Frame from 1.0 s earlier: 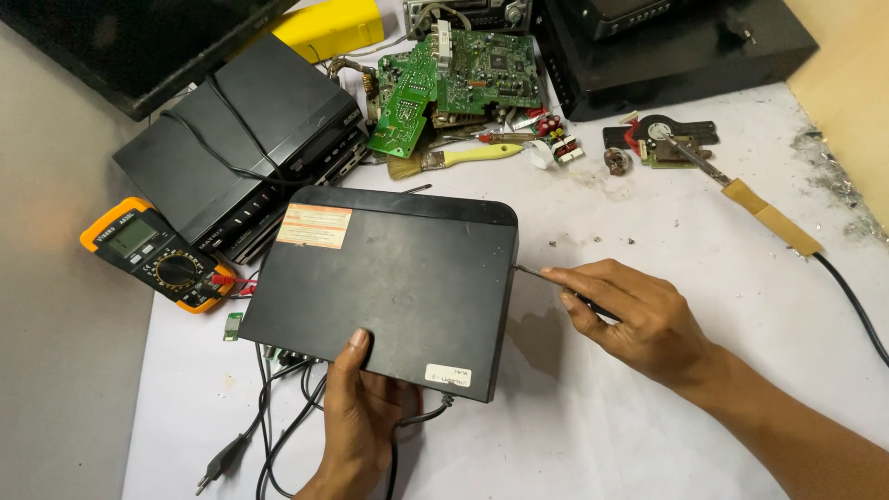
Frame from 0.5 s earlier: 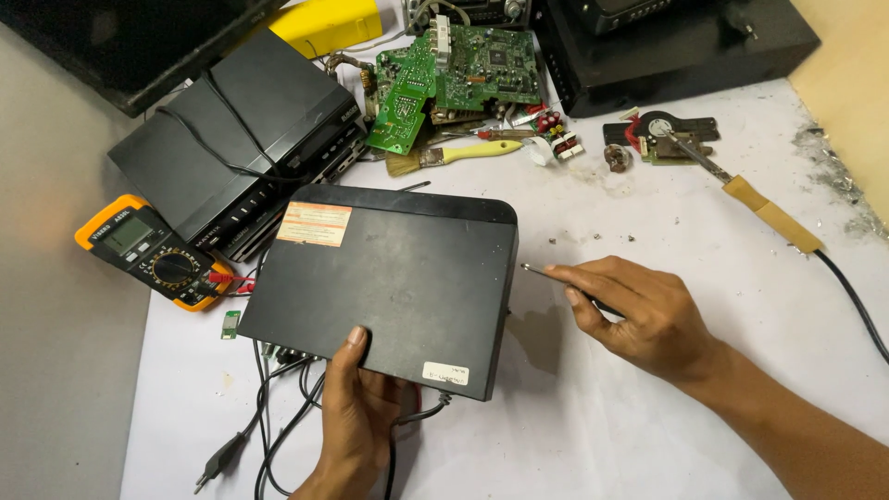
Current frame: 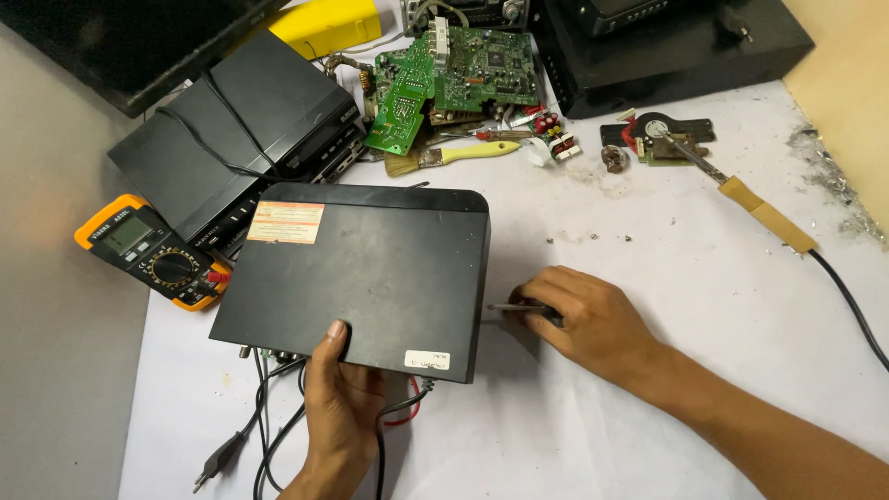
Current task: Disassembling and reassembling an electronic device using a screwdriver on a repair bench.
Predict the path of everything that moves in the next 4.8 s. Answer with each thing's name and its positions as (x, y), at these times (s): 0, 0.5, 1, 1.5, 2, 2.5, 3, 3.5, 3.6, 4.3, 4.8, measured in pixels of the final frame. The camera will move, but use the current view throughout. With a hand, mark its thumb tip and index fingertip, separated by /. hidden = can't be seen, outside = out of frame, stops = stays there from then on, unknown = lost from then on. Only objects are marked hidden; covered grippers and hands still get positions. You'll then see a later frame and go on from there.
black set-top box with stickers: (358, 278) (380, 284) (407, 295) (416, 297) (413, 297) (407, 294) (406, 294) (392, 286) (380, 281) stops
black-handled screwdriver: (536, 310) (598, 266) (589, 289) (590, 288) (592, 295) (580, 299) (580, 298) (585, 288) (586, 276) (573, 276) (573, 277)
small metal screw: (490, 307) (556, 271) (539, 293) (543, 294) (543, 286) (535, 286) (534, 285) (526, 269) (516, 261) stops
left hand: (339, 327)/(362, 315) (345, 327)/(371, 319) (366, 330)/(388, 325) (371, 331)/(388, 357) (373, 333)/(397, 334) (374, 334)/(392, 328) (377, 334)/(395, 332) (368, 329)/(388, 324) (359, 328)/(376, 316) (358, 328)/(377, 305) (359, 328)/(388, 315)
right hand: (529, 312)/(525, 296) (565, 274)/(560, 262) (548, 303)/(545, 288) (551, 304)/(552, 287) (548, 297)/(554, 282) (545, 289)/(548, 277) (547, 292)/(549, 278) (565, 280)/(560, 263) (574, 278)/(575, 256) (562, 274)/(555, 264) (564, 272)/(557, 267)

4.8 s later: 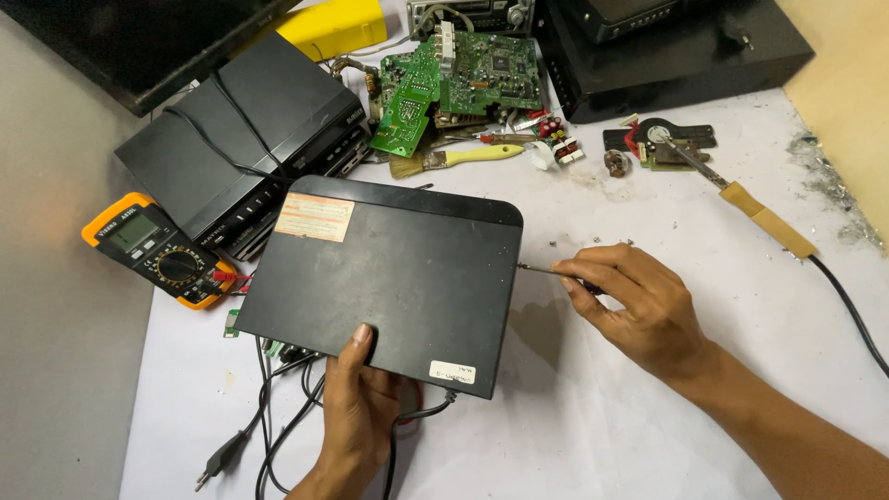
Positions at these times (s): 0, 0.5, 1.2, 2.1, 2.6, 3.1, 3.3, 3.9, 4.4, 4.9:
black set-top box with stickers: (385, 281) (387, 282) (381, 281) (384, 281) (384, 282) (385, 282) (384, 282) (396, 285) (400, 286) (403, 289)
black-handled screwdriver: (576, 279) (579, 279) (582, 272) (579, 274) (580, 274) (581, 274) (576, 282) (567, 287) (577, 304) (586, 308)
left hand: (364, 327)/(392, 315) (370, 327)/(397, 329) (368, 330)/(388, 310) (371, 330)/(385, 311) (370, 329)/(391, 316) (371, 328)/(386, 312) (371, 328)/(389, 312) (379, 329)/(376, 347) (385, 332)/(377, 326) (386, 332)/(388, 335)
right hand: (568, 275)/(561, 269) (568, 279)/(562, 265) (576, 282)/(576, 247) (581, 270)/(567, 254) (573, 285)/(572, 254) (576, 280)/(572, 263) (564, 295)/(574, 274) (564, 288)/(564, 281) (560, 296)/(555, 291) (555, 305)/(554, 315)

